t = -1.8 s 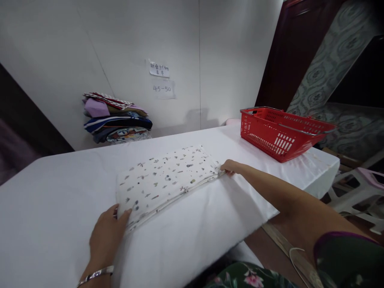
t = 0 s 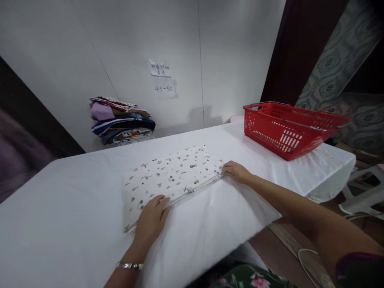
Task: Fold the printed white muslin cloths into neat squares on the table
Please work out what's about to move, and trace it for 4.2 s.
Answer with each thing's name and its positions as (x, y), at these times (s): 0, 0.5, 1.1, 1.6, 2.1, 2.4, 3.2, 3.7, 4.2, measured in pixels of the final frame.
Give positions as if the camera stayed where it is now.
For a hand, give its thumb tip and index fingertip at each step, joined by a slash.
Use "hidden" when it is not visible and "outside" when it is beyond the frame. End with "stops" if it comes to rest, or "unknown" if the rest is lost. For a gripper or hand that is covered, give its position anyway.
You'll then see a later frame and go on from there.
white printed muslin cloth: (173, 179) (174, 178) (175, 178) (178, 182) (178, 182) (178, 178) (195, 169) stops
left hand: (167, 206)/(169, 199) (164, 208)/(167, 205) (155, 200)/(150, 193) (146, 176)/(137, 172) (145, 176)/(137, 173) (131, 197)/(120, 193) (153, 204)/(141, 198) (160, 221)/(166, 211) (164, 216)/(170, 208)
right hand: (226, 173)/(221, 173) (226, 173)/(222, 176) (202, 176)/(200, 169) (194, 154)/(196, 149) (195, 155)/(196, 150) (208, 162)/(209, 155) (222, 153)/(225, 146) (194, 189)/(188, 188) (175, 214)/(169, 210)

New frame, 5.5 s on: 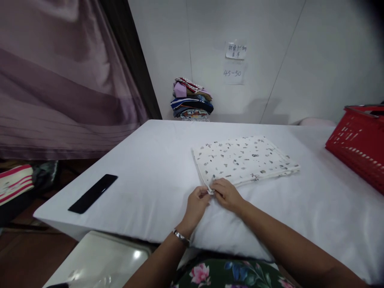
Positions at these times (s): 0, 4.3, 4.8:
white printed muslin cloth: (242, 161) (235, 163) (234, 163)
left hand: (209, 194)/(209, 191) (207, 189)/(202, 182) (207, 188)/(201, 182)

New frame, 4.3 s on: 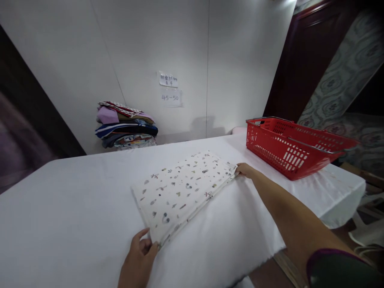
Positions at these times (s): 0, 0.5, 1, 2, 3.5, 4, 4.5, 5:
white printed muslin cloth: (185, 189) (185, 188) (187, 189) (194, 189) (187, 194) (188, 193) (190, 194) (194, 191)
left hand: (156, 240)/(149, 232) (155, 239)/(149, 232) (158, 242)/(152, 232) (157, 252)/(155, 235) (158, 190)/(148, 182) stops

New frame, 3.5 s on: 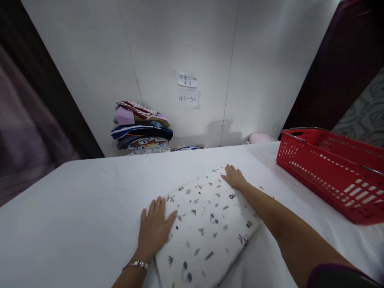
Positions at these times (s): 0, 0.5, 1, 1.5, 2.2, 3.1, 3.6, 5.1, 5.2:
white printed muslin cloth: (208, 221) (209, 221) (212, 222) (219, 223) (222, 222) (217, 222) (209, 222) (201, 226) (203, 231)
left hand: (174, 214)/(163, 200) (174, 214)/(163, 200) (174, 213)/(163, 200) (175, 213)/(165, 200) (144, 218)/(144, 210) (156, 214)/(148, 209) (145, 205)/(141, 204) outside outside
right hand: (222, 175)/(225, 167) (221, 175)/(223, 168) (210, 186)/(211, 176) (190, 236)/(189, 210) outside outside outside (265, 215)/(267, 215) (267, 223)/(269, 224)

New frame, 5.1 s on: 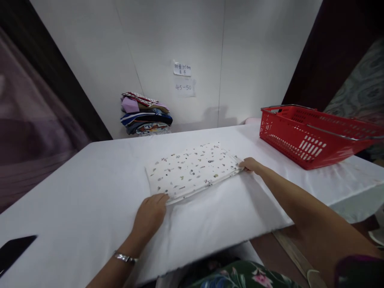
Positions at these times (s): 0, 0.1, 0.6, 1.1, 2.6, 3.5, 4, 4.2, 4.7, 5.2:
left hand: (161, 206)/(170, 199) (156, 210)/(164, 202) (190, 198)/(192, 198) (191, 196)/(198, 194) (197, 197)/(198, 196) (179, 202)/(182, 204) (179, 208)/(180, 206) (174, 209)/(177, 207) stops
right hand: (239, 166)/(241, 167) (240, 171)/(242, 172) (223, 185)/(220, 187) (216, 186)/(214, 187) (217, 188)/(213, 189) (203, 192)/(201, 195) (202, 197)/(200, 197) (200, 198)/(198, 198) (188, 202)/(187, 202) (189, 201)/(188, 202)

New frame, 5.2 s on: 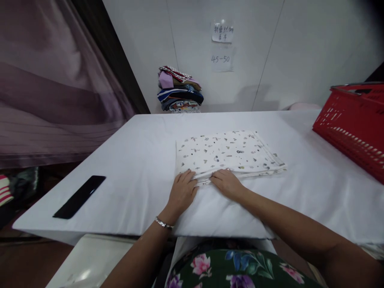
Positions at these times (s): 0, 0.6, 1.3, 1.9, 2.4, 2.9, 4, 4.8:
white printed muslin cloth: (226, 155) (226, 155) (226, 156) (226, 156) (225, 156) (225, 156) (218, 156) (218, 157)
left hand: (197, 185)/(198, 183) (190, 183)/(194, 182) (190, 185)/(195, 184) (190, 188)/(196, 185) (197, 189)/(198, 186) (193, 182)/(199, 180) (197, 184)/(205, 176) (220, 175)/(232, 169)
right hand: (212, 181)/(211, 181) (210, 180)/(208, 180) (210, 184)/(209, 183) (212, 185)/(208, 183) (205, 186)/(205, 185) (206, 186)/(206, 186) (218, 181)/(218, 180) (247, 175)/(242, 172)

